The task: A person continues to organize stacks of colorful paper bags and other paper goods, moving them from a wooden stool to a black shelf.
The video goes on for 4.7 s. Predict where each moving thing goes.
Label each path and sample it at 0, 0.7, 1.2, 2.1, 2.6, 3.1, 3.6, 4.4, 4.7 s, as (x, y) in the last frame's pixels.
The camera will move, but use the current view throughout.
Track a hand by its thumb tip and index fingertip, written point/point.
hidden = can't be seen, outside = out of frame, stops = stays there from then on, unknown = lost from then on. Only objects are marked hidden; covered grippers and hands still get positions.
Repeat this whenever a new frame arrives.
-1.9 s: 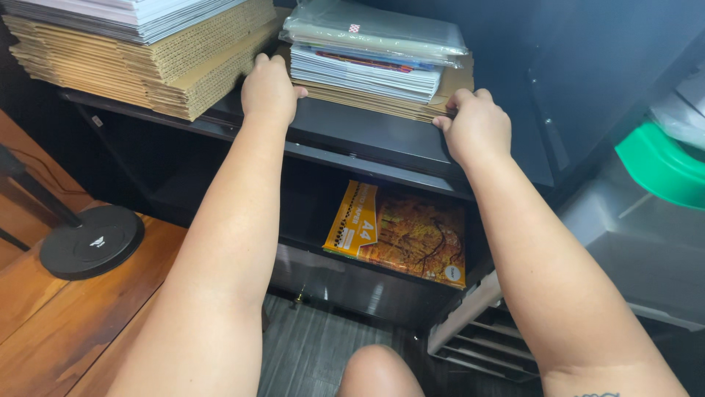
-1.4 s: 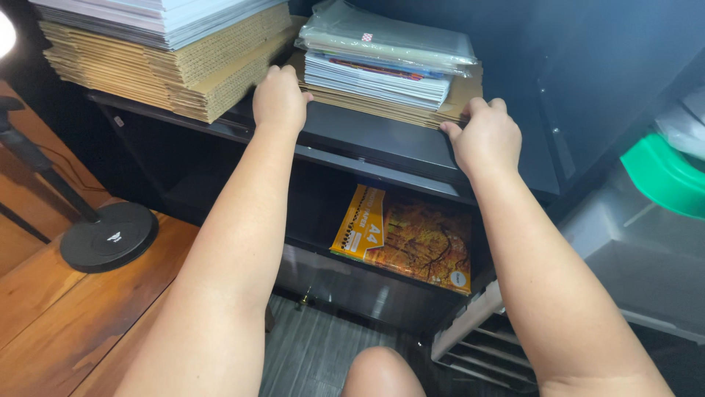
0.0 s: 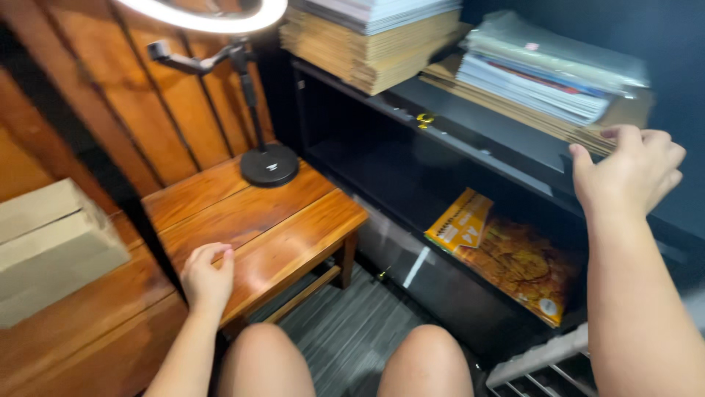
cardboard box with dividers for shot glasses: (50, 237) (50, 237) (50, 237) (50, 237) (50, 237) (50, 237) (50, 237) (44, 249) (95, 262)
left hand: (229, 254)/(230, 250) (168, 316)/(167, 312) (167, 315)/(166, 313) (153, 306)/(151, 305) (146, 316)/(161, 307) (165, 313)/(167, 306) outside (3, 284)/outside (53, 306)/(22, 324)
right hand: (576, 153)/(607, 145) (283, 296)/(278, 271) (249, 311)/(256, 283) (251, 298)/(260, 283) (267, 301)/(266, 285) (269, 288)/(272, 282) (164, 252)/(175, 249) (99, 233)/(125, 243) (156, 253)/(172, 251)

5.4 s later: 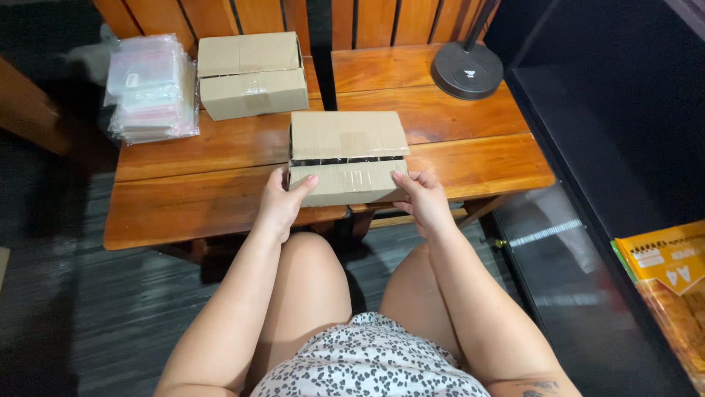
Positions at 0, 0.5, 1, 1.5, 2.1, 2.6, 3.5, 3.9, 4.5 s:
left hand: (326, 181)/(298, 171) (315, 188)/(287, 175) (303, 183)/(299, 173) (306, 87)/(302, 81) (283, 154)/(274, 146) (293, 206)/(285, 188) (292, 201)/(288, 188) (299, 206)/(293, 184) (297, 211)/(293, 193)
right hand: (396, 180)/(402, 184) (384, 181)/(391, 181) (389, 183)/(397, 164) (386, 181)/(395, 165) (386, 190)/(400, 171) (401, 186)/(402, 175) (412, 180)/(403, 182) (411, 181)/(401, 180) (405, 187)/(397, 180)

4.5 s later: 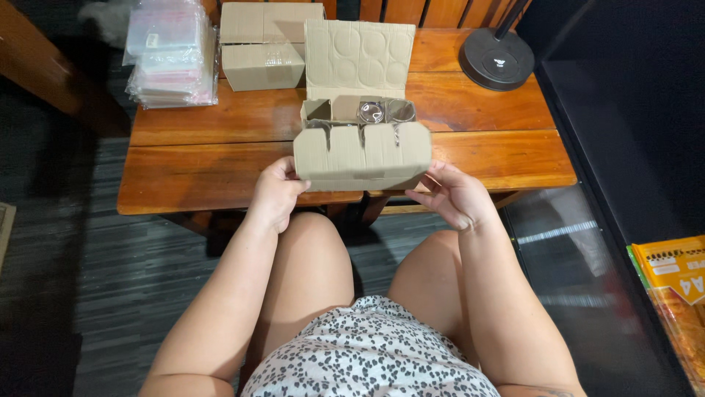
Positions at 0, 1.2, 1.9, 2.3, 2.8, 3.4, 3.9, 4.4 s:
clear shot glass: (400, 111) (400, 111) (400, 111) (400, 111) (400, 114) (401, 111) (400, 109) (476, 87)
left hand: (313, 190)/(311, 171) (358, 312)/(381, 347) (371, 296)/(379, 283) (390, 123)/(390, 109) (389, 126)/(386, 109) (394, 129)/(391, 109) (394, 130)/(397, 99) (475, 110)/(488, 68)
right hand: (429, 174)/(420, 166) (404, 243)/(402, 226) (441, 173)/(445, 162) (411, 127)/(416, 105) (409, 137)/(408, 112) (403, 136)/(399, 104) (398, 134)/(401, 94) (464, 110)/(492, 72)

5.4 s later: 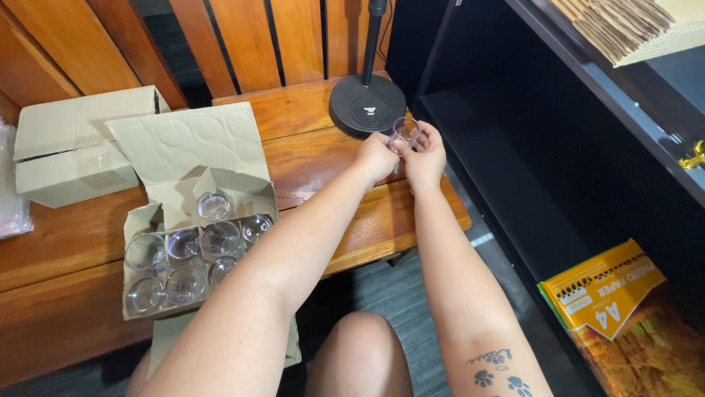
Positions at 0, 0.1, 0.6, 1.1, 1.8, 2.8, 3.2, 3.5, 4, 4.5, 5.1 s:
clear shot glass: (214, 207) (214, 207) (214, 207) (214, 207) (217, 210) (207, 201) (211, 185) (228, 183) (293, 179) (378, 179) (417, 172)
left hand: (408, 156)/(406, 144) (411, 155)/(408, 145) (415, 177)/(399, 148) (334, 319)/(343, 283) (211, 212)/(216, 198) (201, 224)/(208, 217) (190, 207)/(199, 197) (212, 185)/(198, 181) (296, 183)/(291, 183) (397, 208)/(379, 164) (438, 196)/(420, 160)
right hand: (392, 141)/(420, 118) (393, 141)/(422, 117) (399, 158)/(415, 147) (318, 315)/(328, 312) (315, 320)/(334, 324) (204, 220)/(224, 206) (200, 208)/(222, 189) (229, 194)/(247, 180) (295, 210)/(313, 185) (371, 209)/(389, 182) (400, 191)/(423, 168)

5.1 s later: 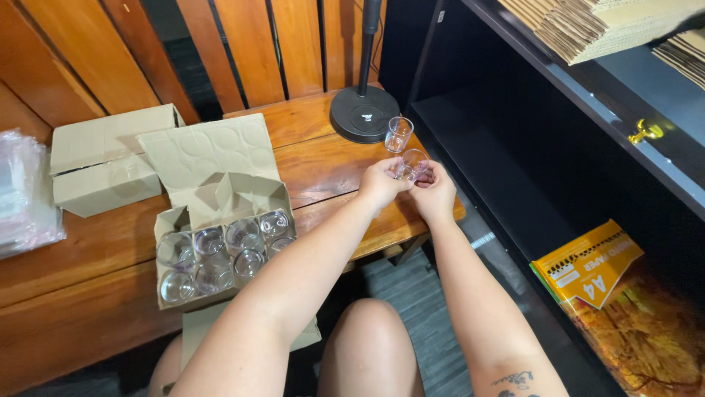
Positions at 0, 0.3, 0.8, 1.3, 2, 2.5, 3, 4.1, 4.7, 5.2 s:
clear shot glass: (412, 167) (413, 160) (413, 155) (413, 152) (407, 151) stops
clear shot glass: (274, 225) (274, 225) (274, 225) (274, 225) (274, 225) (274, 225) (274, 225) (271, 213) (269, 208) (318, 184)
left hand: (432, 184)/(414, 155) (427, 178)/(408, 158) (430, 177)/(409, 156) (433, 177)/(410, 153) (396, 177)/(391, 160) (239, 173)/(245, 167) (233, 202)/(238, 196) (265, 222)/(268, 214) (265, 221)/(265, 205) (298, 198)/(285, 195)
right hand: (398, 183)/(417, 162) (400, 176)/(419, 157) (399, 168)/(420, 151) (401, 165)/(422, 149) (420, 168)/(426, 147) (423, 179)/(430, 166) (343, 196)/(341, 188) (277, 234)/(277, 214) (266, 230)/(267, 201) (306, 200)/(317, 175)

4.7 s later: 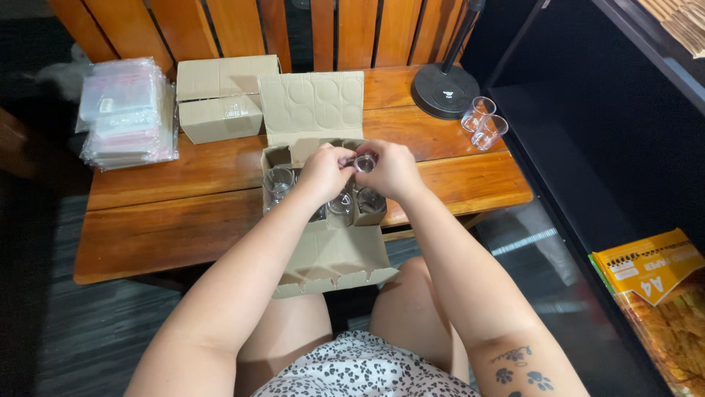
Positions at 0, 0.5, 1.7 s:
clear shot glass: (363, 164) (417, 147) (502, 164)
left hand: (357, 175)/(358, 162) (399, 156)/(380, 154) (511, 182)/(504, 158)
right hand: (356, 184)/(360, 158) (403, 161)/(414, 140) (482, 169)/(507, 156)

